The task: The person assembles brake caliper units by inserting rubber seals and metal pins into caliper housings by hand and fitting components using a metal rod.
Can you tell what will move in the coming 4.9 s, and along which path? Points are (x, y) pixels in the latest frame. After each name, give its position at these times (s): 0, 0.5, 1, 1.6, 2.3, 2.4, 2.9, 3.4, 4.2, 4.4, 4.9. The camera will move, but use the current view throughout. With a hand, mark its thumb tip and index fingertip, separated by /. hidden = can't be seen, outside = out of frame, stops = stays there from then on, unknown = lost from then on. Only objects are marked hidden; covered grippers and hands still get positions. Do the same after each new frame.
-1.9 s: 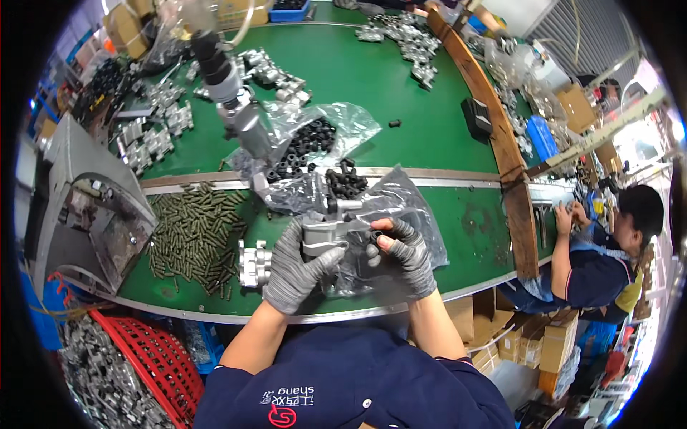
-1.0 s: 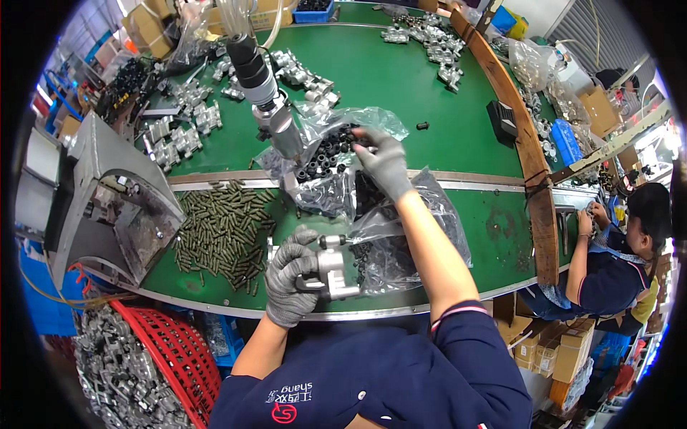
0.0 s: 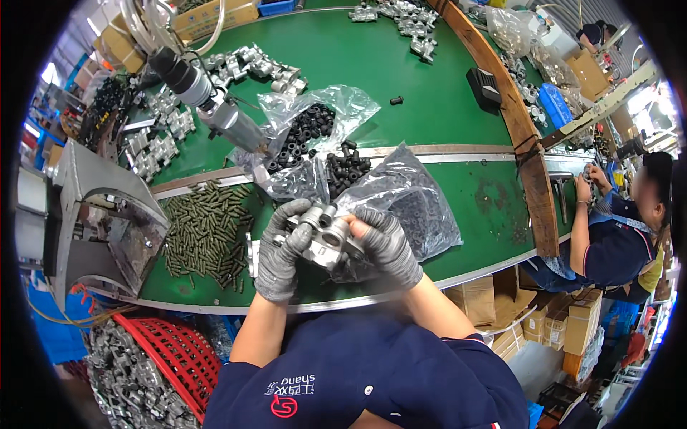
silver caliper housing: (325, 236) (333, 226) (441, 131) hidden hidden hidden hidden hidden hidden hidden hidden
silver caliper housing: (253, 257) (253, 257) (253, 257) (266, 242) (298, 228) (305, 230) (286, 244) (299, 253) (302, 236) (306, 239) (298, 243)
left hand: (311, 231)/(310, 207) (310, 214)/(314, 199) (248, 241)/(233, 224) (281, 259)/(272, 227) (279, 229)/(276, 199) (291, 248)/(282, 214) (293, 253)/(286, 226) (299, 252)/(307, 246) (321, 257)/(319, 252) (331, 265)/(330, 256) (341, 261)/(330, 260)
right hand: (350, 229)/(339, 225) (356, 250)/(352, 212) (443, 130)/(452, 127) (372, 228)/(369, 216) (330, 225)/(301, 217) (340, 213)/(304, 223) (318, 237)/(310, 235) (335, 172)/(335, 164) (330, 259)/(331, 245) (329, 261)/(330, 248) (342, 250)/(345, 248)

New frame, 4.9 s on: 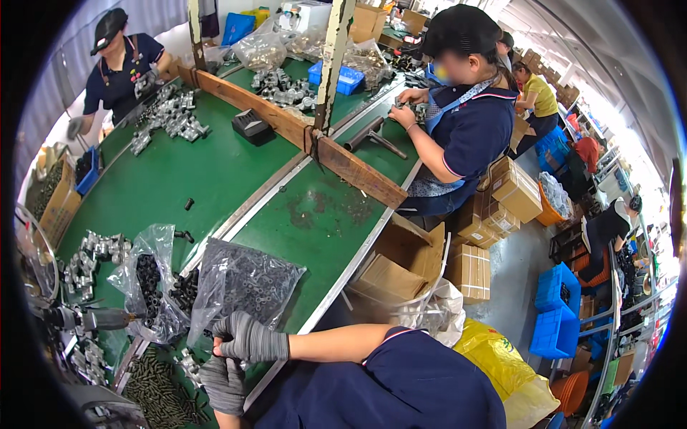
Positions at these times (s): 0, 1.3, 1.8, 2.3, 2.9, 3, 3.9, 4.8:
left hand: (232, 357)/(231, 360) (260, 275)/(258, 258) (288, 221)/(290, 216) (286, 222)/(287, 215) (288, 222)/(287, 216) (286, 222)/(286, 217) (283, 224)/(283, 216) (280, 224)/(281, 216)
right hand: (218, 352)/(222, 348) (306, 218)/(304, 218) (414, 107)/(412, 110) (398, 121)/(399, 124) (409, 114)/(409, 115) (414, 114)/(413, 115) (407, 185)/(404, 184) (409, 181)/(409, 170)

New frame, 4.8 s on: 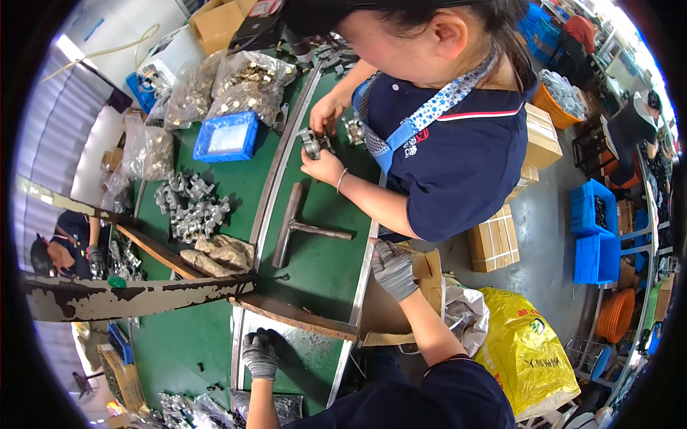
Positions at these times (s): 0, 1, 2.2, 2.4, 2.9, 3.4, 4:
silver caliper with bracket and pads: (313, 143) (313, 143) (300, 133) (275, 143) (237, 199) (260, 257) (252, 264)
left hand: (268, 346)/(265, 341) (267, 342)/(264, 338) (299, 130)/(301, 124) (280, 142)/(275, 140) (239, 203)/(232, 194) (245, 259)/(251, 242) (249, 278)/(239, 263)
right hand: (371, 253)/(367, 236) (325, 244)/(326, 239) (314, 145)/(319, 139) (293, 150)/(296, 139) (260, 207)/(252, 182) (274, 257)/(269, 240) (278, 263)/(281, 262)

